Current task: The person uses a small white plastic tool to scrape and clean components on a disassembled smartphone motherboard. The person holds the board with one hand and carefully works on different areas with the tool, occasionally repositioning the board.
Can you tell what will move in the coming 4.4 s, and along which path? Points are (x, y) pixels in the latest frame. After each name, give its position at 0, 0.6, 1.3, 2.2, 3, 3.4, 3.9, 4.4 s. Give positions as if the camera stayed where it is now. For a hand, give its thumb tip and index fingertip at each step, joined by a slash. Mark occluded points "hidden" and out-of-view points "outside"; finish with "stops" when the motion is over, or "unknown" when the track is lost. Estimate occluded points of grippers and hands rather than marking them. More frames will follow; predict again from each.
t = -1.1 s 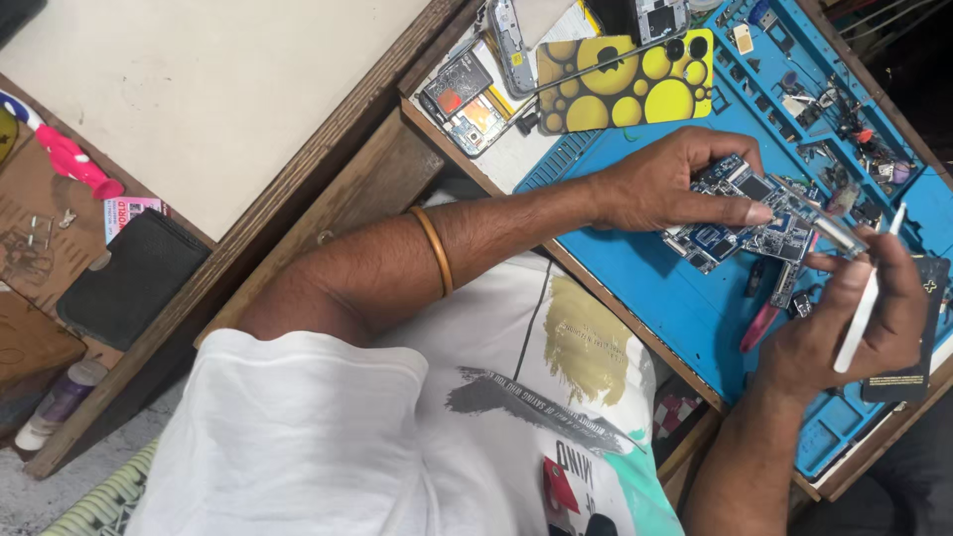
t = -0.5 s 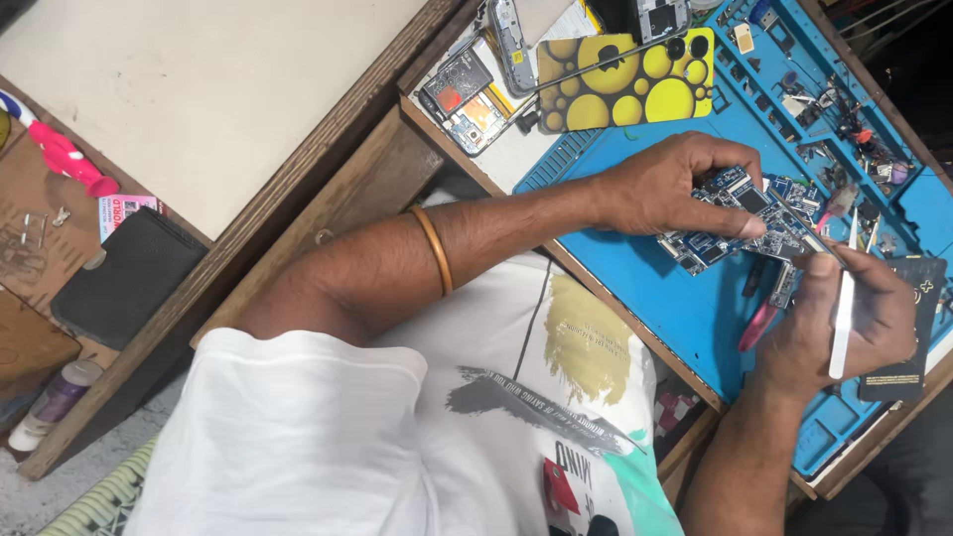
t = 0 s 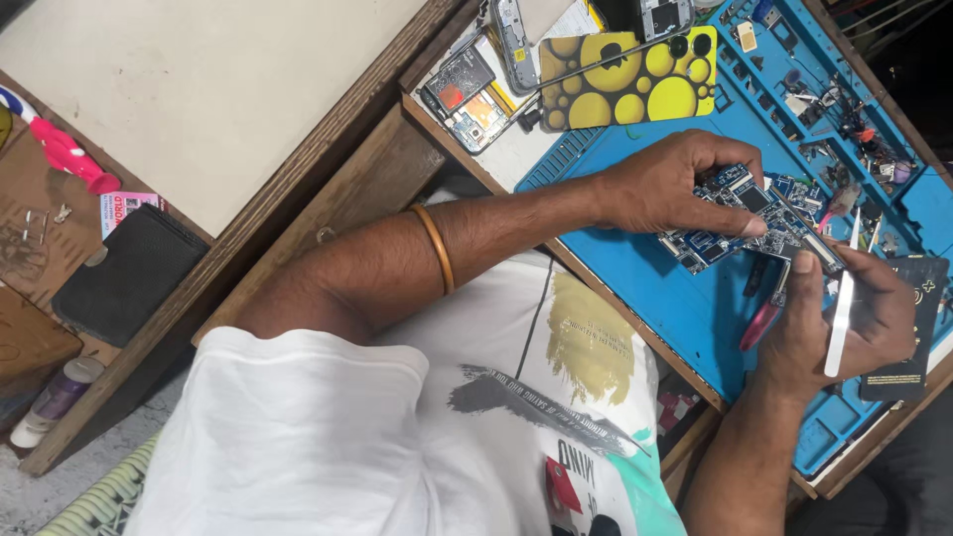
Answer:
silvery white tweezers: (843, 305) (827, 302) (821, 303) (799, 302) (810, 303) (784, 304) (809, 303) (822, 316)
small silver screwdriver: (817, 246) (798, 236) (791, 237) (783, 237) (782, 245) (778, 243) (782, 250) (783, 257)
right hand: (807, 253)/(842, 255) (804, 256)/(817, 254) (810, 259)/(815, 263) (796, 274)/(799, 265) (772, 267)/(800, 263) (784, 268)/(791, 262) (771, 267)/(798, 260) (809, 262)/(807, 263)

